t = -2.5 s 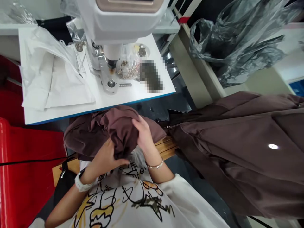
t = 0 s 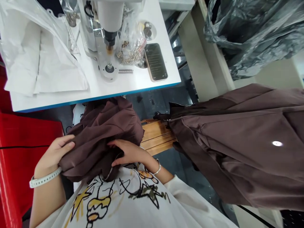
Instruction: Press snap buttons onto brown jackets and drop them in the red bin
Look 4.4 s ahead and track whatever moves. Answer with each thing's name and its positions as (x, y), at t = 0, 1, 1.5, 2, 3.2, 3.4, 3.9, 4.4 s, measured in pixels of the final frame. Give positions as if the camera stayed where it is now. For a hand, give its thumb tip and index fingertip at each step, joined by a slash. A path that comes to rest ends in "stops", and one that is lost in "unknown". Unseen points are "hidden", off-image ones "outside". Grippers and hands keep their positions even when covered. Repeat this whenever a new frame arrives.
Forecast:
brown jacket: (102, 139) (102, 127) (108, 123) (109, 121) (109, 126) stops
left hand: (76, 142)/(72, 138) (73, 100)/(79, 105) (88, 110)/(86, 107) (105, 133)/(111, 126) (106, 128)/(105, 127) (107, 128)/(106, 127) stops
right hand: (114, 167)/(107, 145) (137, 140)/(136, 142) (114, 143)/(110, 129) (130, 131)/(124, 123) (136, 86)/(119, 81) (132, 72)/(132, 66) (112, 55)/(113, 58) (108, 61)/(104, 52)

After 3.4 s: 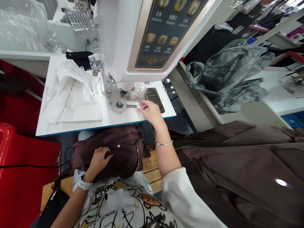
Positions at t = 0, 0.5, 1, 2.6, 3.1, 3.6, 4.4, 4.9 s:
brown jacket: (113, 151) (113, 149) (112, 151) (112, 150) (113, 151) (112, 151) (120, 144) (118, 131)
left hand: (112, 154)/(110, 153) (113, 153)/(112, 152) (113, 154)/(112, 152) (113, 152)/(112, 151) (114, 152)/(111, 151) (116, 152)/(115, 151) (120, 125)/(115, 131) (120, 106)/(118, 108)
right hand: (138, 108)/(138, 103) (126, 99)/(126, 100) (122, 102)/(120, 96) (135, 81)/(132, 81) (119, 104)/(119, 103) (124, 120)/(123, 120) (129, 127)/(133, 131) (124, 107)/(126, 111)

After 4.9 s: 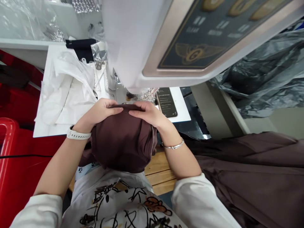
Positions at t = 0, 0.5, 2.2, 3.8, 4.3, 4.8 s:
brown jacket: (121, 139) (121, 137) hidden (115, 157) stops
left hand: (124, 109)/(122, 111) (124, 99)/(126, 99) unknown
right hand: (129, 112)/(131, 115) (128, 104)/(126, 104) (140, 106)/(143, 104) unknown

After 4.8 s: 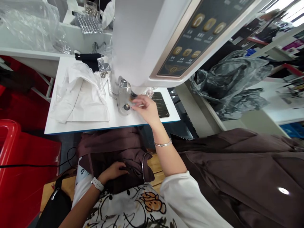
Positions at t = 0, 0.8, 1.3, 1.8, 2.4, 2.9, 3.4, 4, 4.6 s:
brown jacket: (115, 157) (114, 168) (141, 175) (107, 169) (108, 173) (107, 174) (84, 200) (126, 163) (128, 153)
left hand: (127, 172)/(127, 172) (131, 195)/(128, 188) (104, 154)/(104, 153) unknown
right hand: (131, 109)/(134, 101) (134, 160)/(134, 163) unknown

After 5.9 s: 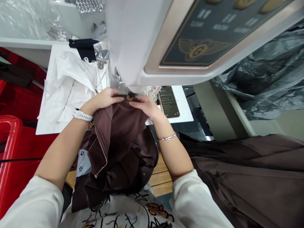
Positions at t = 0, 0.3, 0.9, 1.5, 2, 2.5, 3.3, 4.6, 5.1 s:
brown jacket: (121, 151) (121, 152) (117, 153) (117, 153) (118, 161) (117, 163) (116, 164) (118, 159) (120, 161)
left hand: (125, 99)/(126, 98) (125, 99)/(126, 98) (124, 100)/(125, 101) (123, 100)/(119, 103) (122, 115)/(120, 117) (113, 161)/(113, 162) (111, 158)/(111, 156) (112, 158)/(114, 156) (113, 159)/(113, 159)
right hand: (129, 103)/(126, 101) (129, 103)/(127, 101) (129, 103)/(127, 103) (130, 104)/(127, 103) (131, 115)/(131, 118) (146, 109)/(145, 110) (131, 101)/(134, 94) unknown

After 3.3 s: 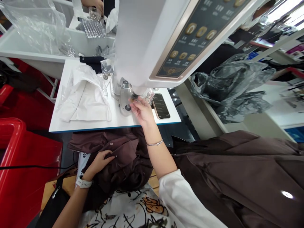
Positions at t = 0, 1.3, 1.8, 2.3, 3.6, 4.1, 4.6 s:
brown jacket: (119, 161) (121, 157) (122, 158) (120, 161) (118, 161) (113, 168) (111, 175)
left hand: (114, 156)/(114, 155) (116, 156)/(117, 154) (116, 156)/(115, 158) (116, 156)/(116, 157) (118, 170)/(119, 171) (114, 174)/(113, 174) (105, 176)/(99, 184)

